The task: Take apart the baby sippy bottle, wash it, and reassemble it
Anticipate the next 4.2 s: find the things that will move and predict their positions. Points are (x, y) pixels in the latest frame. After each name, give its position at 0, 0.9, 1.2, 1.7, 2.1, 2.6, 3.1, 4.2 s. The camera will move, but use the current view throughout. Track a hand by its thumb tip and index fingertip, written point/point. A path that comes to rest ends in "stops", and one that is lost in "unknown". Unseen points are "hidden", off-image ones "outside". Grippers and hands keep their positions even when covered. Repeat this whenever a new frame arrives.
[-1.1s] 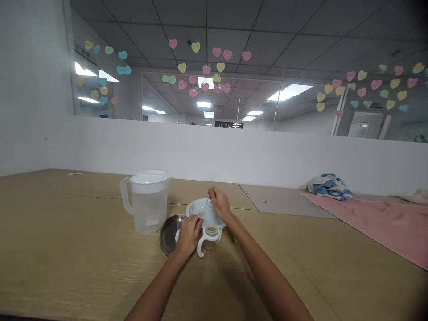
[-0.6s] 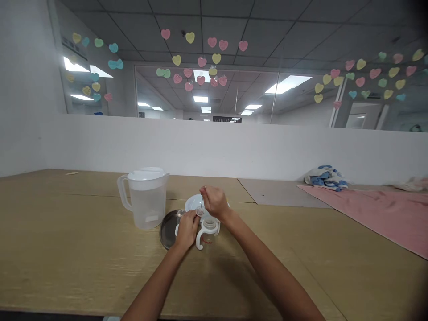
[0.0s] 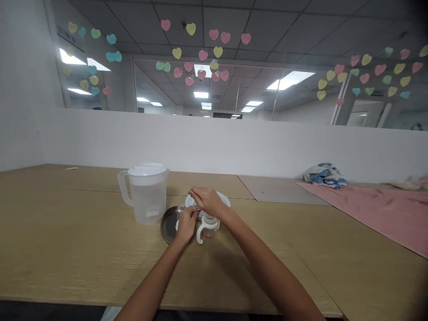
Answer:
thin wire straw brush: hidden hidden hidden (201, 196) (207, 189) (216, 193) (206, 201) hidden
clear bottle straw: (196, 209) (193, 207) (196, 206) (201, 207) (202, 207) (202, 208) (200, 207) (185, 209)
left hand: (199, 208)/(201, 212) (197, 206)/(201, 211) (200, 207)/(202, 213) (203, 208)/(205, 213) (203, 208)/(207, 209) (203, 209)/(207, 211) (201, 207)/(206, 210) (183, 218)/(186, 210)
right hand: (190, 193)/(193, 199) (189, 197)/(192, 202) (191, 193)/(193, 199) (196, 183)/(196, 191) (210, 170)/(206, 178) (228, 174)/(227, 178) (210, 204)/(205, 202) (206, 204)/(203, 207)

